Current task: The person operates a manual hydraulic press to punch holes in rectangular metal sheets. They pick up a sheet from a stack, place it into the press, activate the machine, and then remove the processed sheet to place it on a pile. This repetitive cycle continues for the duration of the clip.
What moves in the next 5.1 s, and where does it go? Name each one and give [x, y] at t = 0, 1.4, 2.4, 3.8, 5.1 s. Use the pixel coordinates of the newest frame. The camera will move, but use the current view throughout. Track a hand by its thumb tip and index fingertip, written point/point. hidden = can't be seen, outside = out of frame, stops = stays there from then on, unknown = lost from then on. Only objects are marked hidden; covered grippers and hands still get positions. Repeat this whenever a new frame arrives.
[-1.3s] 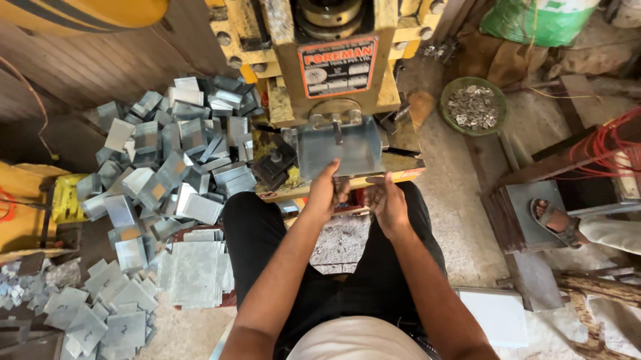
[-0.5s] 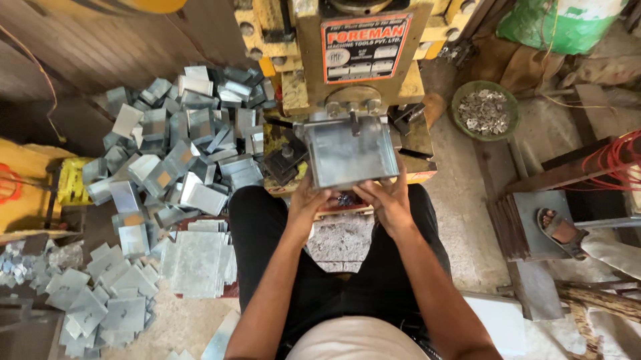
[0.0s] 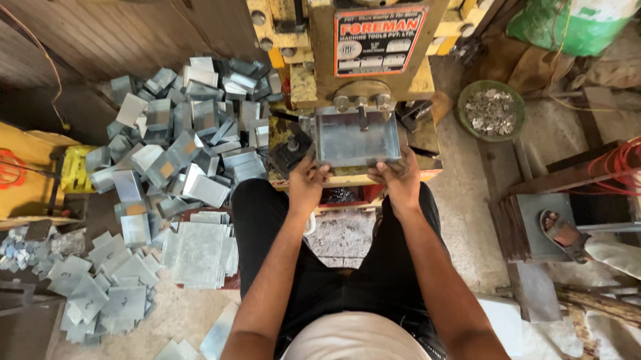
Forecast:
bent galvanized metal tray: [358, 138] [343, 183] hidden hidden hidden
left hand: [327, 168]/[317, 148] [290, 199]/[307, 202] [234, 244]/[226, 234] [194, 285]/[196, 289] [191, 282]/[199, 285]
right hand: [380, 166]/[397, 146] [387, 191]/[396, 171] [314, 240]/[305, 224] [316, 235]/[309, 221] [318, 238]/[311, 224]

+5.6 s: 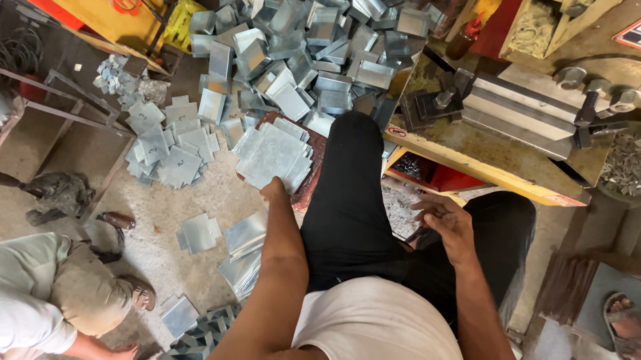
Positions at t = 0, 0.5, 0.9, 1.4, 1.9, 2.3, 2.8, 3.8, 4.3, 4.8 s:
notched galvanized metal sheet: [270, 156] [280, 134] [274, 138] [269, 156] [269, 156] [276, 153] [298, 82] [518, 165] [523, 157] [532, 161]
left hand: [276, 177]/[271, 187] [306, 157]/[290, 143] [312, 156]/[310, 150] [283, 199]/[278, 190] [253, 182]/[249, 186] [273, 170]/[274, 174] [294, 148]/[293, 143] [451, 169]/[456, 170] [458, 164]/[466, 160] [442, 142]/[470, 159]
right hand: [427, 218]/[422, 198] [425, 215]/[423, 195] [428, 207]/[426, 191] [423, 206]/[419, 190] [426, 210]/[422, 192] [430, 209]/[426, 191] [442, 208]/[437, 196] [549, 207]/[567, 188] [552, 204]/[563, 188] [601, 209]/[567, 190]

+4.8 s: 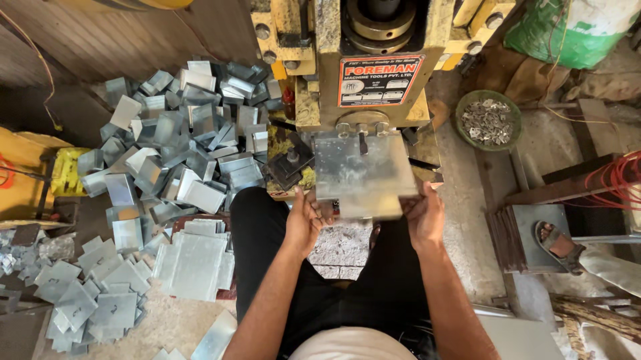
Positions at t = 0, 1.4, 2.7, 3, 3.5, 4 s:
notched galvanized metal sheet: [364, 172] [355, 171] [348, 165] [354, 165] [360, 146] [370, 203]
left hand: [296, 188]/[329, 188] [314, 208]/[320, 218] [322, 195]/[322, 187] [323, 194]/[326, 183] [349, 192]/[354, 193] [333, 196]/[338, 208]
right hand: [429, 183]/[407, 177] [403, 195]/[403, 178] [365, 205]/[362, 197] [367, 197]/[367, 196] [377, 197]/[381, 185] [436, 186]/[396, 177]

